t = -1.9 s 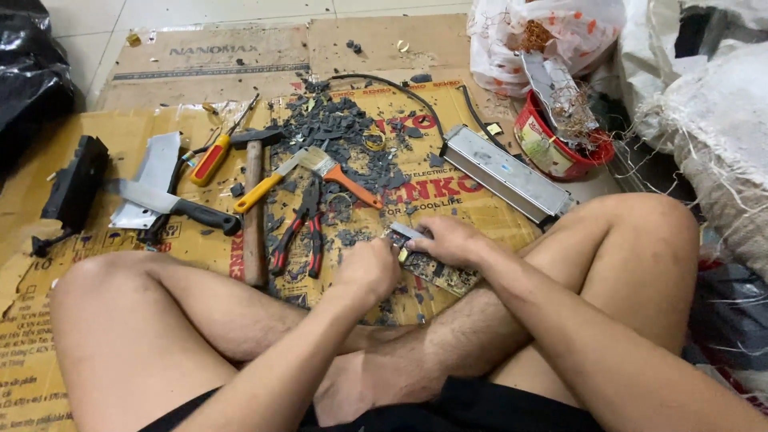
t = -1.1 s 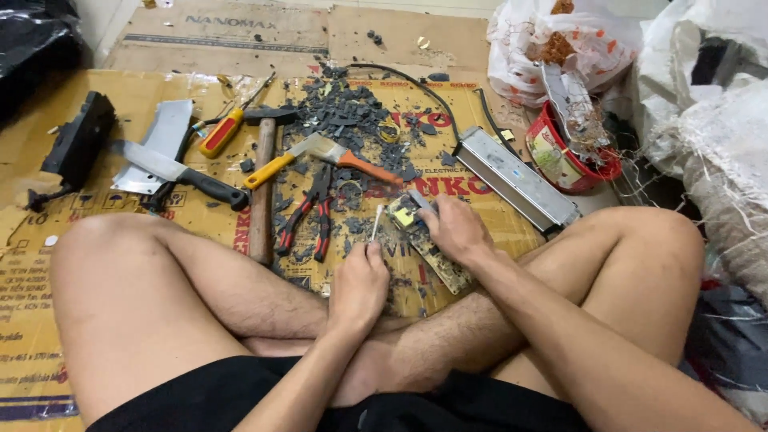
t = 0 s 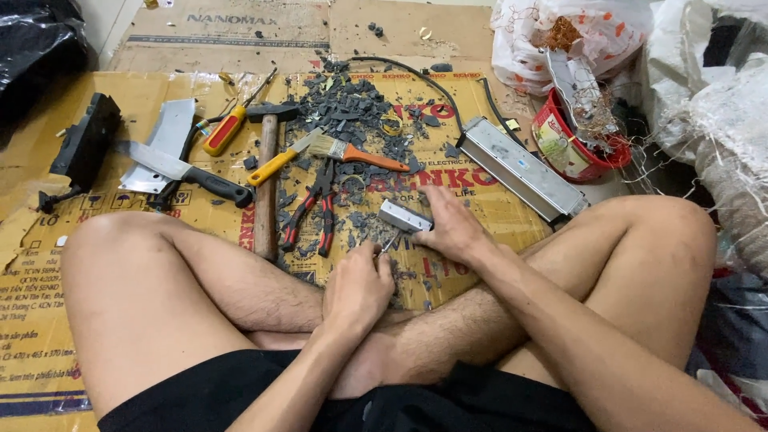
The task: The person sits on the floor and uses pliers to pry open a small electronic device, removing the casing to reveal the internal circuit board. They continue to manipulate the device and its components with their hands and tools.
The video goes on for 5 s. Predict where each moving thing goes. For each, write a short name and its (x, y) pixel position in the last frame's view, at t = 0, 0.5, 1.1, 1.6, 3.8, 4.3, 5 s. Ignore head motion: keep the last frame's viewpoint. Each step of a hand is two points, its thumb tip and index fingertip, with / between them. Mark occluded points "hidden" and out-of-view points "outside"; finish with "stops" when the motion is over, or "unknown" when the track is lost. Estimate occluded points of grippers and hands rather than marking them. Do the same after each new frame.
circuit board with metal heat sink and yellow transformer: (410, 228) (400, 225) (398, 225) (397, 224) (401, 221) (397, 218) (398, 215)
left hand: (380, 258)/(378, 255) (386, 265)/(381, 264) (383, 265)/(379, 268) (387, 266)/(379, 272) (378, 234)/(373, 239) (382, 236)/(379, 247) (378, 238)/(382, 245)
right hand: (418, 239)/(418, 201) (405, 239)/(411, 220) (411, 235)/(416, 231) (411, 233)/(418, 230) (395, 246)/(411, 209) stops

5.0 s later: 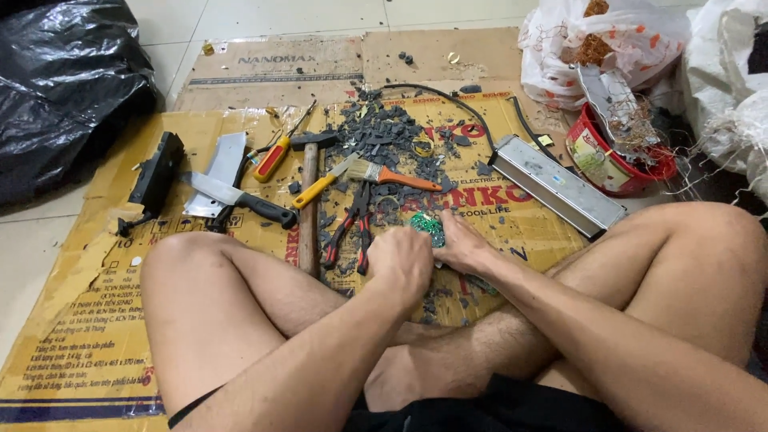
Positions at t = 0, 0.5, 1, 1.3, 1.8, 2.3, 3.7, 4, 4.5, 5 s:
circuit board with metal heat sink and yellow transformer: (427, 230) (428, 234) (426, 229) (422, 233) (448, 264) (446, 267) (448, 270) (442, 271) (456, 289) (442, 272)
flathead screwdriver: hidden hidden hidden (404, 245) (376, 238) hidden (403, 244) (407, 243) (412, 242) (417, 241)
left hand: (408, 253)/(412, 260) (403, 244)/(421, 259) (419, 248)/(422, 255) (401, 248)/(410, 261) (378, 245)/(383, 247) (400, 260)/(413, 263) (407, 233)/(406, 241) (414, 242)/(420, 238) (435, 237)/(431, 234) (409, 238)/(414, 248)
right hand: (422, 256)/(440, 225) (414, 256)/(440, 228) (416, 253)/(438, 229) (413, 260)/(437, 229) (440, 239)/(441, 239) (436, 249)/(440, 243) (434, 239)/(436, 241) (414, 243)/(432, 235) (419, 247)/(433, 256) (425, 252)/(437, 237)

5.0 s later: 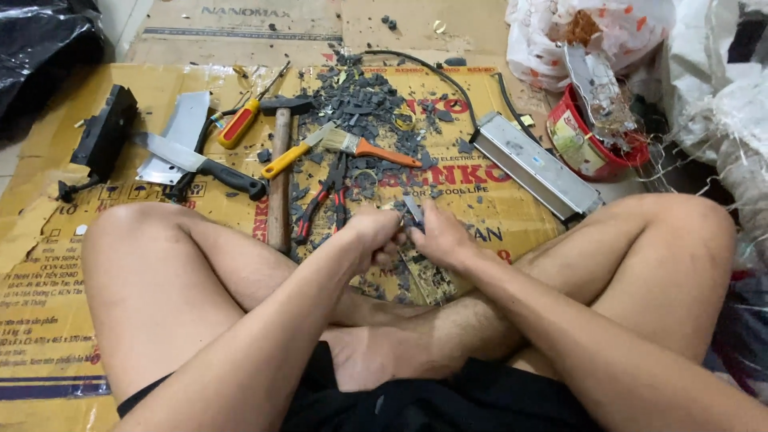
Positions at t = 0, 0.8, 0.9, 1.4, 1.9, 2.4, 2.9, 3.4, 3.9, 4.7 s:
circuit board with metal heat sink and yellow transformer: (422, 256) (416, 256) (417, 258) (422, 264) (426, 232) (412, 244) (426, 216) (423, 218) (420, 222) (412, 236)
flathead screwdriver: (400, 223) hidden hidden hidden hidden hidden (369, 224) (386, 236) (385, 232) (384, 226)
left hand: (391, 220)/(396, 230) (392, 232)/(400, 229) (383, 223)/(393, 221) (406, 231)/(400, 227) (417, 220)/(415, 229) (387, 201)/(390, 213) (365, 222)/(377, 221) (380, 242)/(386, 240) (382, 224)/(384, 228) (374, 230)/(381, 237)
right hand: (406, 235)/(419, 220) (400, 236)/(424, 240) (399, 238)/(423, 241) (410, 241)/(426, 237) (425, 234)/(433, 233) (395, 227)/(419, 237) (449, 189)/(444, 188) (431, 234)/(435, 194) (421, 236)/(423, 198) (403, 250)/(416, 211)

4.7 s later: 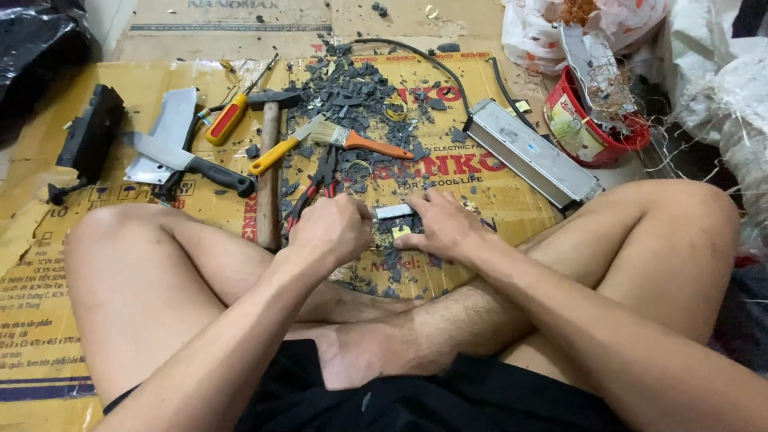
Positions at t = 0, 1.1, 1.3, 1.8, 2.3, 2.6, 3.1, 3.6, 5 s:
flathead screwdriver: (371, 221) hidden hidden (370, 240) (368, 241) hidden hidden hidden hidden
left hand: (360, 226)/(369, 233) (374, 218)/(371, 222) (366, 236)/(372, 239) (358, 243)/(365, 240) (357, 237)/(366, 241) (365, 235)/(370, 240) (362, 236)/(367, 236) (360, 248)/(368, 248) (363, 243)/(372, 247)

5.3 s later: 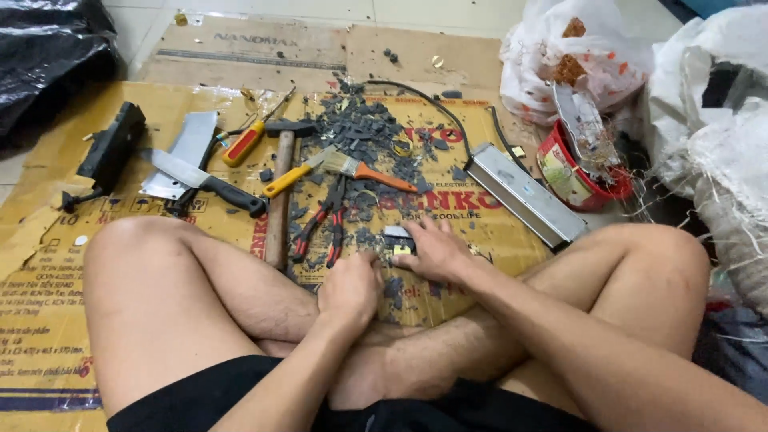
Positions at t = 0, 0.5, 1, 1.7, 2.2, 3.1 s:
left hand: (374, 263)/(379, 264) (375, 271)/(378, 264) (375, 273)/(377, 265) (371, 270)/(378, 264) (371, 264)/(379, 260) (403, 261)/(396, 267)
right hand: (392, 257)/(402, 226) (389, 240)/(406, 233) (381, 238)/(405, 234) (387, 262)/(407, 235) (392, 264)/(402, 229) (405, 264)/(409, 236)

